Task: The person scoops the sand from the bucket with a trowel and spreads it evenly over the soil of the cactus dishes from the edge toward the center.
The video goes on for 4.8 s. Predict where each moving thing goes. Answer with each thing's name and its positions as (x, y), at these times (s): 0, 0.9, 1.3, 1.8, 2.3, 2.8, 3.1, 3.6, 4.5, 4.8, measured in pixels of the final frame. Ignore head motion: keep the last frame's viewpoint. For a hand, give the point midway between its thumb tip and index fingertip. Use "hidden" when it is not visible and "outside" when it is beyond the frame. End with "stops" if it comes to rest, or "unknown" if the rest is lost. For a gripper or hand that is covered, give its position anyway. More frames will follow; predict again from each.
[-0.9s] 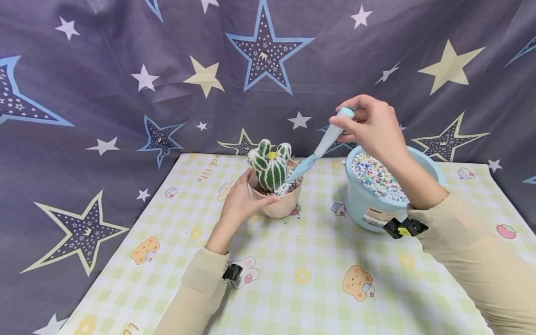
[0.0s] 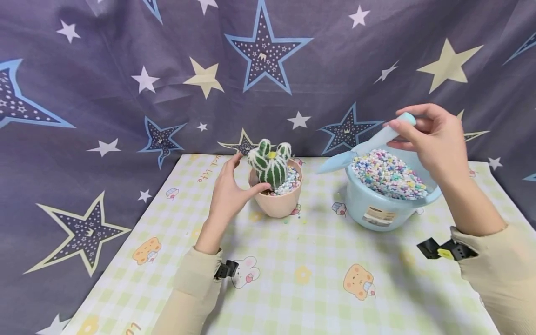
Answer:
light blue plastic trowel: (363, 149) (395, 156) (403, 156) (416, 156) (423, 156) (430, 156) (435, 156) (452, 161) (453, 170) (445, 173)
left hand: (248, 168) (269, 149) (296, 150) (323, 153) (333, 156) (339, 162) (345, 167) (352, 173) stops
right hand: (384, 120) (423, 132) (433, 133) (451, 132) (461, 132) (468, 133) (475, 134) (492, 136) (474, 145) unknown

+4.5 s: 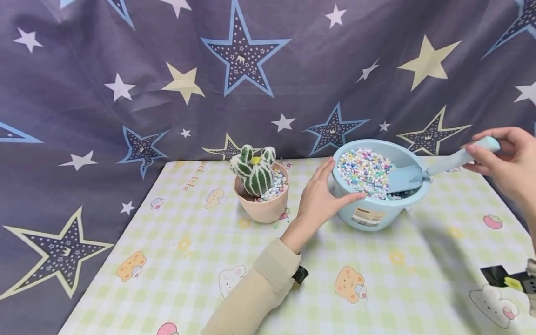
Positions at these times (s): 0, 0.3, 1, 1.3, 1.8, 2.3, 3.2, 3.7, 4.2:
light blue plastic trowel: (437, 168) (429, 171) (412, 178) (414, 177) (410, 177) (411, 179) (422, 180) stops

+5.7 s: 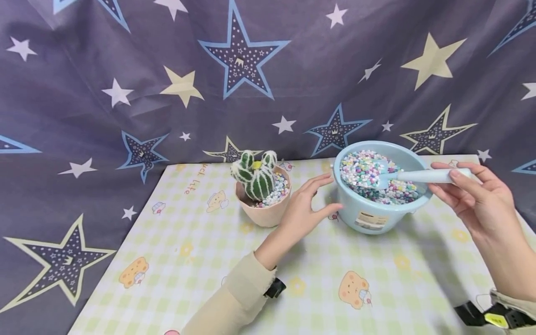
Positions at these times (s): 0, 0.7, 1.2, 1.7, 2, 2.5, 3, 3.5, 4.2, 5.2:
light blue plastic trowel: (406, 177) (386, 173) (366, 169) (346, 165) (342, 164) (334, 168) (327, 171) (322, 175) (319, 178) (314, 178)
left hand: (330, 191) (299, 207) (269, 212) (233, 200) (225, 195) (232, 188) (237, 190) (240, 190) stops
right hand: (444, 171) (422, 165) (400, 158) (377, 152) (372, 150) (363, 153) (356, 155) (347, 158) (344, 159) (335, 155)

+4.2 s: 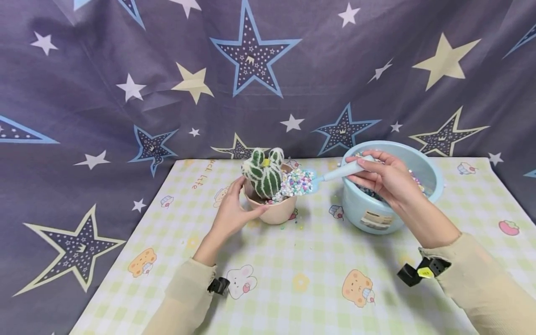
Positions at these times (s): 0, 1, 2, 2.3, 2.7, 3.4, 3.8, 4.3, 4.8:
light blue plastic trowel: (326, 177) (321, 176) (317, 176) (316, 175) (316, 175) (311, 174) (310, 173) (308, 172) (304, 170)
right hand: (352, 158) (342, 155) (339, 151) (335, 150) (334, 148) (325, 147) (322, 146) (318, 144) (312, 143)

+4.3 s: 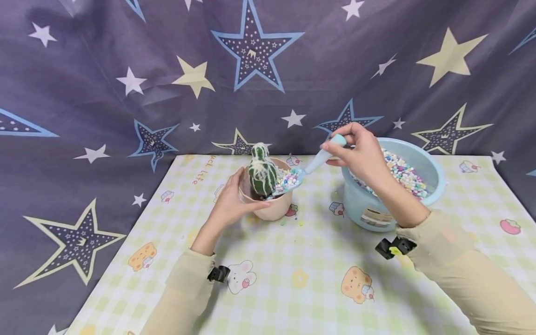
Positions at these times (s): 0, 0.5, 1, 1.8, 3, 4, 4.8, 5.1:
light blue plastic trowel: (309, 168) (306, 167) (305, 166) (302, 164) (297, 166) (290, 167) (293, 152) (315, 142)
right hand: (320, 141) (314, 139) (312, 139) (306, 139) (295, 139) (281, 141) (287, 138) (325, 122)

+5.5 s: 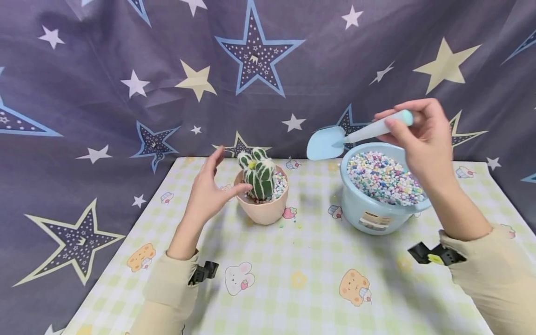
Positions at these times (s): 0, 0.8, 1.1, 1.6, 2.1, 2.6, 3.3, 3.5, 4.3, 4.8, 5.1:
light blue plastic trowel: (355, 137) (422, 143) (432, 146) (438, 155) (442, 158) (444, 160) (448, 162) (447, 159) (454, 165) (446, 174) (443, 178)
left hand: (231, 164) (270, 140) (280, 141) (296, 146) (314, 152) (327, 158) (335, 165) (337, 168) (349, 180) stops
right hand: (382, 115) (463, 124) (477, 128) (484, 137) (487, 141) (488, 143) (491, 142) (490, 138) (472, 121) (455, 144) (454, 151)

